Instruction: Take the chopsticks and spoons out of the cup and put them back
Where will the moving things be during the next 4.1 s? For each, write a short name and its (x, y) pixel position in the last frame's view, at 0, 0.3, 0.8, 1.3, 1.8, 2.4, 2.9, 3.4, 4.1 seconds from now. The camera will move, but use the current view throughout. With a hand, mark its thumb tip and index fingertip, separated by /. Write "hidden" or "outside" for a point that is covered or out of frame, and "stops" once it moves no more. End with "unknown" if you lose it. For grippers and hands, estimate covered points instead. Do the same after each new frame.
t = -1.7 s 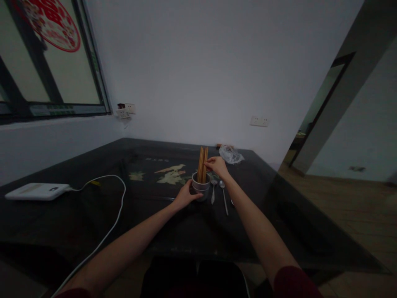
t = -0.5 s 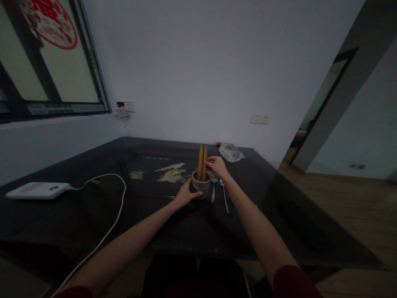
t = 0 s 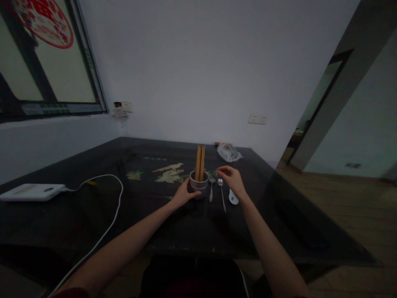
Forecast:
left hand: (200, 193)/(196, 180) (200, 193)/(196, 179) (201, 193)/(197, 179) (192, 179)/(191, 171) (183, 173)/(186, 179) (221, 216)/(223, 216) (230, 193)/(227, 192) (232, 200)/(227, 197) (231, 196)/(227, 197)
right hand: (217, 172)/(217, 171) (220, 177)/(218, 179) (225, 178)/(223, 180) (224, 179)/(223, 181) (232, 179)/(231, 180) (232, 183)/(232, 184) (235, 188)/(238, 188) (234, 193)/(237, 191) (234, 191)/(235, 192)

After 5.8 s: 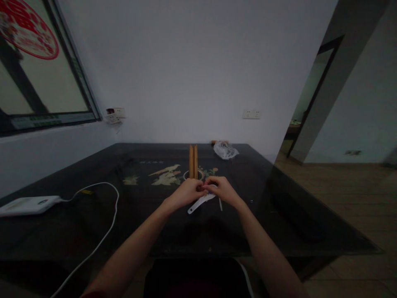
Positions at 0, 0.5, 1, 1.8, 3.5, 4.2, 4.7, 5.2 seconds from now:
metal cup: (189, 176) (189, 176) (189, 176) (189, 176) (192, 187) stops
white ceramic soup spoon: (203, 201) (186, 160) (189, 168) (191, 174) (188, 178) stops
left hand: (207, 193)/(204, 196) (187, 158)/(184, 160) (188, 168)/(186, 170) (186, 173)/(185, 175) (185, 189)/(188, 181) (190, 193)/(190, 180) (191, 194)/(191, 181) (188, 189)/(187, 176)
right hand: (203, 186)/(204, 189) (205, 179)/(207, 176) (195, 193)/(199, 177) (195, 193)/(198, 178) (197, 191)/(197, 179) (198, 191)/(197, 180) (199, 192)/(198, 180) (212, 181)/(211, 176)

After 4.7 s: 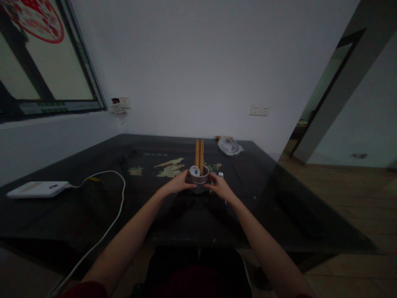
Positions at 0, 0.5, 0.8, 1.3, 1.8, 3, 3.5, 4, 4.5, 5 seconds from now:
short metal spoon: hidden (212, 181) (212, 181) (212, 181) (213, 182) (215, 169) (221, 158) (213, 156) (207, 161) (206, 165)
left hand: (197, 187)/(196, 174) (194, 182)/(193, 169) (190, 176)/(188, 167) (187, 164)/(184, 172) (189, 179)/(190, 175) (201, 188)/(199, 173) stops
right hand: (204, 186)/(203, 174) (217, 176)/(216, 170) (221, 175)/(219, 174) (214, 174)/(215, 175) (212, 177)/(217, 177) (213, 167)/(214, 172) (219, 158)/(219, 155) (210, 160)/(212, 162) (206, 165)/(208, 167) (205, 166)/(208, 168)

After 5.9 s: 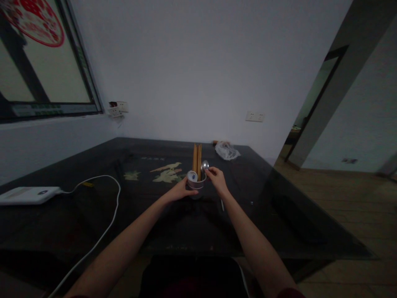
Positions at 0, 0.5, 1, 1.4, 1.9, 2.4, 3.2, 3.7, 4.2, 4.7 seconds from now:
long-handled metal spoon: (222, 204) (222, 204) (222, 204) (222, 204) (222, 204) (222, 204) (220, 192) (221, 191) (218, 175) (183, 149)
left hand: (198, 193)/(196, 178) (198, 193)/(196, 178) (198, 193)/(196, 178) (194, 180)/(190, 168) (182, 166)/(185, 168) (227, 194)/(226, 193) (222, 189)/(218, 186) (222, 191)/(220, 191) (223, 173)/(220, 180) (185, 146)/(186, 148)
right hand: (205, 170)/(206, 173) (205, 170)/(206, 171) (216, 163)/(215, 166) (223, 174)/(223, 179) (222, 180)/(222, 184) (226, 183)/(226, 184) (224, 184)/(226, 186) (226, 185)/(226, 186) (227, 180)/(225, 183) (211, 190)/(208, 176)

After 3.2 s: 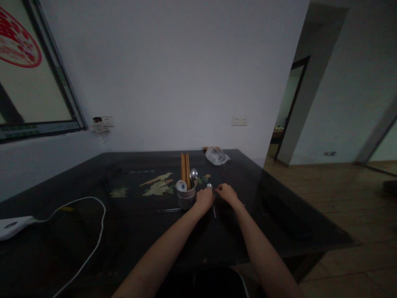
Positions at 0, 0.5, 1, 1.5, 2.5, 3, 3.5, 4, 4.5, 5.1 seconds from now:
long-handled metal spoon: (212, 199) (213, 197) (206, 182) (169, 159) (186, 173) (185, 177) stops
left hand: (214, 195)/(210, 192) (213, 197)/(212, 197) (210, 179)/(208, 187) (170, 156)/(172, 158) (187, 171)/(187, 174) (187, 176)/(186, 175) (186, 177)/(184, 178) (186, 176)/(183, 179) (184, 175)/(181, 178) (187, 176)/(185, 178)
right hand: (216, 190)/(217, 191) (217, 190)/(218, 192) (218, 186)/(216, 188) (202, 198)/(199, 184) unknown

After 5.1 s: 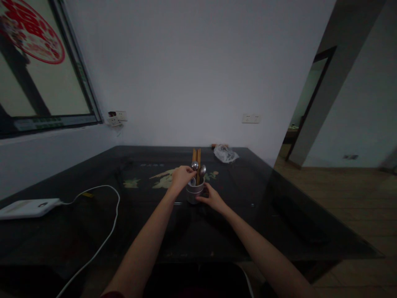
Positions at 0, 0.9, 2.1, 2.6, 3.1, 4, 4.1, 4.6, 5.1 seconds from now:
metal cup: (195, 191) (195, 191) (195, 191) (196, 191) (196, 191) (234, 190) (236, 188) (241, 188) (241, 188)
bunch of wooden chopsticks: (198, 166) (198, 166) (198, 166) (196, 165) (196, 166) (234, 165) (236, 164) (244, 164) (243, 164)
white ceramic soup spoon: (192, 182) (192, 182) (192, 182) (191, 181) (192, 182) (230, 181) (231, 179) (238, 178) (237, 178)
short metal spoon: (202, 174) (202, 174) (202, 174) (203, 173) (204, 174) (242, 174) (244, 173) (249, 174) (250, 173)
long-handled metal spoon: (196, 173) (195, 173) (195, 172) (195, 171) (195, 172) (232, 171) (234, 169) (241, 169) (241, 169)
left hand: (196, 172)/(194, 174) (196, 172)/(193, 175) (181, 171)/(181, 167) (189, 192)/(191, 182) (194, 197)/(194, 184) unknown
right hand: (196, 199)/(199, 185) (196, 199)/(199, 186) (197, 200)/(200, 185) (194, 202)/(199, 182) (195, 200)/(198, 183) (233, 198)/(234, 183) (234, 197)/(236, 183) (240, 195)/(242, 183) (240, 194)/(243, 183)

